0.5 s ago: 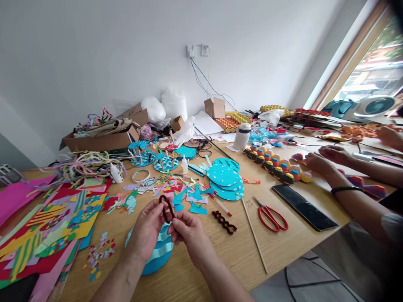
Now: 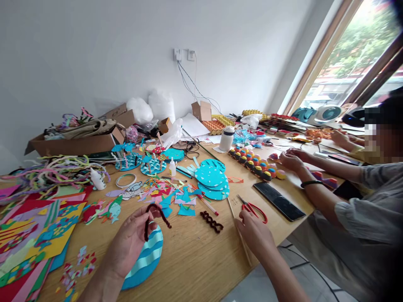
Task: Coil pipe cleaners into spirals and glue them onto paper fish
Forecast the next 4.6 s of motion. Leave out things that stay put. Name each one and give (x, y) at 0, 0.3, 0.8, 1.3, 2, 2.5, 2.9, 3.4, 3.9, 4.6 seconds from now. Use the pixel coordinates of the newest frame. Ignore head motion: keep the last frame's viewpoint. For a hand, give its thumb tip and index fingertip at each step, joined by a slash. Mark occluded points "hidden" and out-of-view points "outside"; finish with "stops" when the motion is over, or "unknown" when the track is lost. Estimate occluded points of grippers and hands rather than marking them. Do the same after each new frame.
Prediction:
dark brown pipe cleaner: (154, 207) (156, 205) (168, 230) (140, 238) (120, 256) (125, 255) (133, 249) (137, 254) (122, 253) (148, 207)
wooden skewer: (239, 232) (239, 223) (188, 211) (147, 237) (145, 220) (146, 219) (144, 220) (171, 219) (167, 223) (139, 218)
left hand: (153, 213)/(154, 213) (155, 215)/(157, 215) (156, 222)/(158, 221) (135, 215)/(140, 220) (134, 215)/(141, 213) (136, 218)/(137, 215) (136, 213)/(137, 223) (138, 216)/(143, 218) (136, 215)/(138, 218) (144, 222)/(145, 230)
right hand: (240, 219)/(240, 222) (241, 218)/(240, 226) (173, 217)/(177, 215) (137, 245)/(145, 251) (153, 223)/(153, 235) (155, 221)/(153, 232) (154, 222)/(153, 231) (141, 227)/(136, 230) (141, 227)/(135, 230) (146, 224)/(143, 237)

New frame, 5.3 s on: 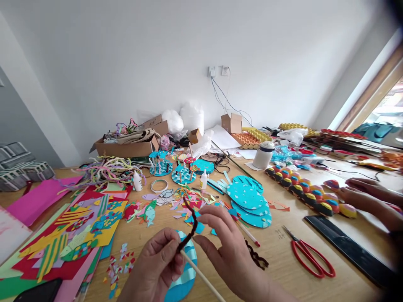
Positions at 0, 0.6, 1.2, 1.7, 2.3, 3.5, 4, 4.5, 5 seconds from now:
dark brown pipe cleaner: (194, 226) (186, 244) (188, 266) (181, 256) (201, 233) (191, 242) (181, 233) (182, 247) (178, 234)
wooden skewer: (205, 279) (222, 209) (204, 219) (206, 221) (257, 268) (210, 254) (208, 223) (241, 278) (186, 233)
left hand: (181, 239)/(178, 241) (177, 226)/(172, 226) (170, 230)/(172, 232) (174, 231)/(177, 234) (185, 241)/(185, 248) (178, 246)/(182, 255) (170, 222)/(170, 223) (170, 240)/(168, 243) (167, 233)/(170, 235)
right hand: (199, 233)/(196, 223) (178, 230)/(179, 242) (178, 241)/(177, 242) (186, 250)/(175, 254) (197, 237)/(204, 253) (209, 234)/(207, 242) (185, 246)/(184, 257) (193, 241)/(199, 250) (194, 245)/(191, 254)

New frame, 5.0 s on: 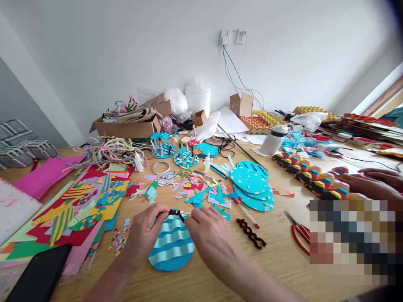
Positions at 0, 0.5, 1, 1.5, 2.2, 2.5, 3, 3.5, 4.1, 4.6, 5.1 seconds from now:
dark brown pipe cleaner: (178, 214) (174, 212) (178, 212) (174, 214) (170, 213) (175, 215) (181, 228) (179, 210) (188, 228) (192, 229) (184, 214)
wooden skewer: (186, 213) (204, 222) (188, 212) (185, 215) (220, 217) (225, 217) (195, 237) (205, 203) (193, 229) (205, 234) (195, 216)
left hand: (167, 213)/(170, 215) (163, 206)/(162, 208) (164, 214)/(170, 214) (161, 210)/(164, 208) (161, 202)/(171, 211) (172, 209)/(176, 218) (178, 230)/(179, 245) (178, 211)/(180, 220) (185, 225)/(183, 240) (185, 228)/(183, 233) (175, 214)/(173, 224)
right hand: (194, 225)/(190, 233) (182, 218)/(185, 228) (193, 215)/(190, 222) (188, 208)/(189, 220) (187, 208)/(186, 216) (192, 215)/(187, 218) (191, 219)/(193, 231) (186, 215)/(186, 229) (193, 222)/(196, 233) (195, 225)/(203, 229) (201, 213)/(193, 213)

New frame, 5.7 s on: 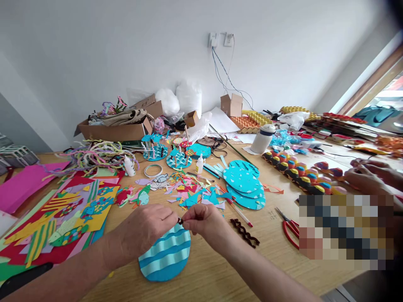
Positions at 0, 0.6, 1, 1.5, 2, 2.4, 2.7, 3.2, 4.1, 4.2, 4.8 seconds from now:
dark brown pipe cleaner: (179, 221) (179, 220) (183, 204) (171, 199) (146, 189) (168, 203) (165, 202) (157, 211) (163, 204) (165, 203) (163, 217)
wooden skewer: (183, 222) (184, 216) (185, 212) (186, 207) (233, 229) (281, 234) (273, 231) stops
left hand: (171, 220)/(170, 227) (171, 217)/(172, 221) (178, 206)/(185, 191) (187, 206)/(183, 209) (164, 198)/(159, 194) (184, 209)/(179, 210) (182, 210)/(177, 211) (160, 219)/(165, 214) (165, 215)/(169, 221) (167, 216)/(170, 224) (160, 212)/(161, 205)
right hand: (181, 226)/(182, 225) (178, 226)/(182, 226) (187, 209)/(193, 216) (182, 210)/(186, 220) (231, 230)/(234, 241) (285, 235)/(280, 238) (246, 218)/(244, 222) (160, 219)/(156, 215) (156, 202)/(165, 207) (158, 203)/(166, 207) (158, 214)/(161, 219)

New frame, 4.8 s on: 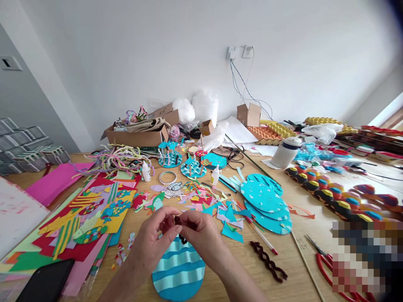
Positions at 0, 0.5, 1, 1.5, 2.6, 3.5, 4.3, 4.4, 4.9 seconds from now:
dark brown pipe cleaner: (180, 230) (181, 239) (180, 229) (174, 220) (169, 218) (168, 226) (173, 229) (173, 225) (180, 220)
left hand: (178, 225)/(179, 217) (177, 218)/(177, 224) (179, 213)/(176, 209) (174, 207)/(170, 210) (184, 226)/(184, 223) (183, 227)/(182, 226) (183, 229)/(184, 231) (185, 229)/(185, 230) (192, 227)/(188, 217)
right hand: (175, 226)/(178, 232) (176, 236)/(178, 241) (174, 227)/(179, 231) (174, 232)/(180, 234) (186, 230)/(183, 233) (186, 227)/(178, 234) (185, 234)/(187, 239) (186, 232)/(188, 237) (191, 222)/(193, 224)

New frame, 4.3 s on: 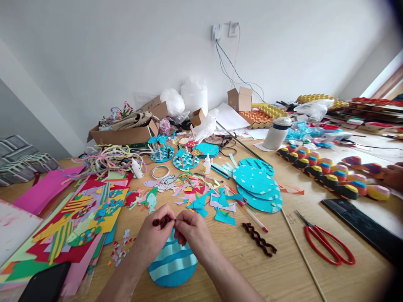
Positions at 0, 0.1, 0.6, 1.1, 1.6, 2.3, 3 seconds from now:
dark brown pipe cleaner: (163, 221) (163, 218) (168, 213) (167, 219) (184, 227) (254, 233) (261, 236)
left hand: (173, 220)/(174, 222) (175, 220)/(175, 221) (179, 218)/(176, 208) (168, 213)/(166, 220) (184, 216)/(187, 218) (224, 259)/(236, 249) (198, 252)/(199, 260)
right hand: (175, 224)/(177, 229) (176, 222)/(177, 227) (177, 213)/(181, 214) (174, 224)/(177, 227) (192, 236)/(196, 240) (263, 247)/(259, 252) (269, 261)/(265, 267)

